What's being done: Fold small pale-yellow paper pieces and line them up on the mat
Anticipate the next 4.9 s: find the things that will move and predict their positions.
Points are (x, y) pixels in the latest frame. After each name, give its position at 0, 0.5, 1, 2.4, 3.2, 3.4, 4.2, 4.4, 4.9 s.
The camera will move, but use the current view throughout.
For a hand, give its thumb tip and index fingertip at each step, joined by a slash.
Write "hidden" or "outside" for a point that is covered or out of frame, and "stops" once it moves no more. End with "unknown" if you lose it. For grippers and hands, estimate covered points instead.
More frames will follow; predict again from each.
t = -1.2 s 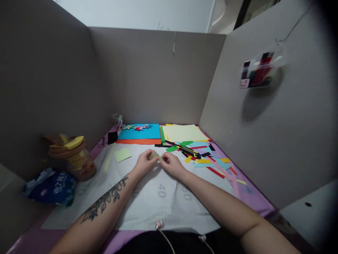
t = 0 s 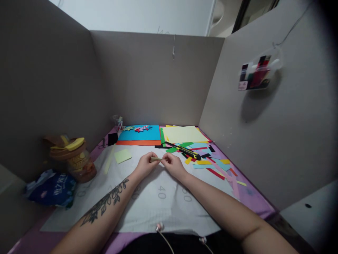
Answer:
left hand: (159, 161)/(157, 161) (156, 160)/(158, 160) (157, 160)/(155, 154) (157, 162)/(153, 154) unknown
right hand: (163, 161)/(163, 162) (163, 162)/(163, 161) (163, 161)/(163, 162) (159, 167)/(153, 164) (162, 161)/(160, 159) (163, 161)/(160, 159) (165, 161)/(162, 158) stops

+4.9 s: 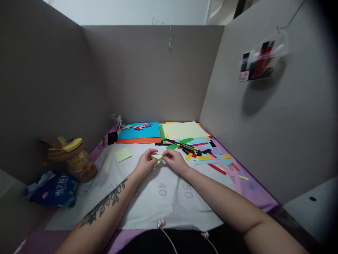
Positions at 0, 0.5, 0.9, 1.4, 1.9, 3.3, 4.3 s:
folded pale-yellow paper piece: (158, 157) (159, 159) (158, 158) (158, 157) (158, 157) (165, 153) (164, 154)
left hand: (157, 161)/(158, 152) (159, 160)/(157, 159) (158, 159)/(156, 159) (160, 157)/(156, 153) (160, 158)/(157, 154) (162, 159)/(159, 159) (160, 157)/(160, 158)
right hand: (164, 157)/(163, 158) (163, 157)/(162, 158) (163, 156)/(163, 155) (164, 157)/(163, 154) (163, 156)/(163, 155) (163, 158)/(165, 156) (166, 157)/(165, 150)

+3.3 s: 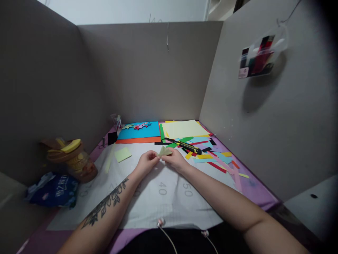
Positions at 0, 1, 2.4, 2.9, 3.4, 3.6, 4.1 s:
left hand: (161, 158)/(158, 158) (159, 157)/(159, 158) (160, 156)/(157, 154) (160, 154)/(156, 154) stops

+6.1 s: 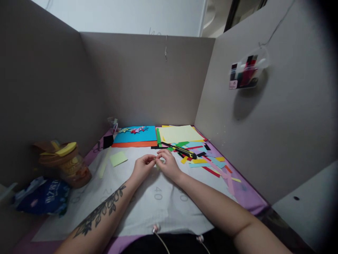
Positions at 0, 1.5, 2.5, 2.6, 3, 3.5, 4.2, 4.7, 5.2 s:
left hand: (155, 161)/(157, 159) (153, 157)/(149, 155) (155, 163)/(153, 158) (155, 163)/(153, 159) (152, 162)/(154, 162) (158, 163)/(156, 163) (155, 162)/(154, 162) (151, 161)/(152, 160) (155, 163)/(150, 162)
right hand: (158, 159)/(157, 161) (156, 161)/(158, 155) (165, 152)/(168, 147) (160, 157)/(163, 151) (160, 162)/(161, 162) (159, 160)/(160, 157) (159, 163)/(159, 161) (161, 162)/(160, 161) (159, 162)/(158, 163)

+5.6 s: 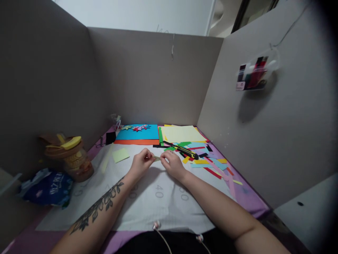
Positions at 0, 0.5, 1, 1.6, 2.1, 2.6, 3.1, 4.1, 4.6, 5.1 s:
left hand: (155, 158)/(149, 159) (154, 159)/(150, 156) (150, 159)/(153, 160) (153, 160)/(154, 157) (150, 163)/(151, 156) (153, 160)/(154, 160) (148, 157)/(151, 154) (155, 160)/(155, 160) (160, 161)/(158, 159) (158, 160)/(158, 158)
right hand: (162, 158)/(161, 161) (160, 158)/(158, 159) (159, 159)/(158, 162) (162, 161)/(157, 159) (164, 159)/(159, 152) (160, 156)/(162, 159) (161, 158)/(160, 157) (160, 159)/(158, 161) stops

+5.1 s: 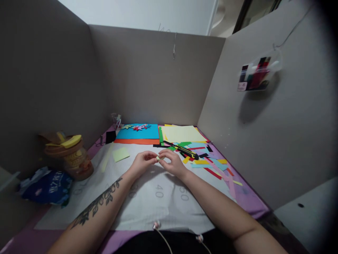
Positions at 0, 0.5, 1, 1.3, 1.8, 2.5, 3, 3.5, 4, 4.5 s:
folded pale-yellow paper piece: (158, 158) (159, 159) (158, 158) (158, 161) (158, 162) (155, 161) (153, 161) (155, 152) stops
left hand: (159, 160)/(158, 158) (159, 160)/(157, 159) (158, 159)/(158, 158) (156, 159)/(156, 161) (157, 163)/(157, 160) (153, 156)/(152, 160) (153, 166)/(153, 158) (137, 158)/(138, 152) (124, 159)/(123, 161) (123, 158)/(123, 160)
right hand: (160, 160)/(159, 160) (161, 158)/(160, 160) (161, 158)/(160, 160) (162, 160)/(161, 158) (161, 160)/(161, 163) (160, 162)/(160, 165) (157, 162)/(156, 160) (157, 150)/(158, 148) (157, 149)/(155, 148) (159, 159)/(151, 155)

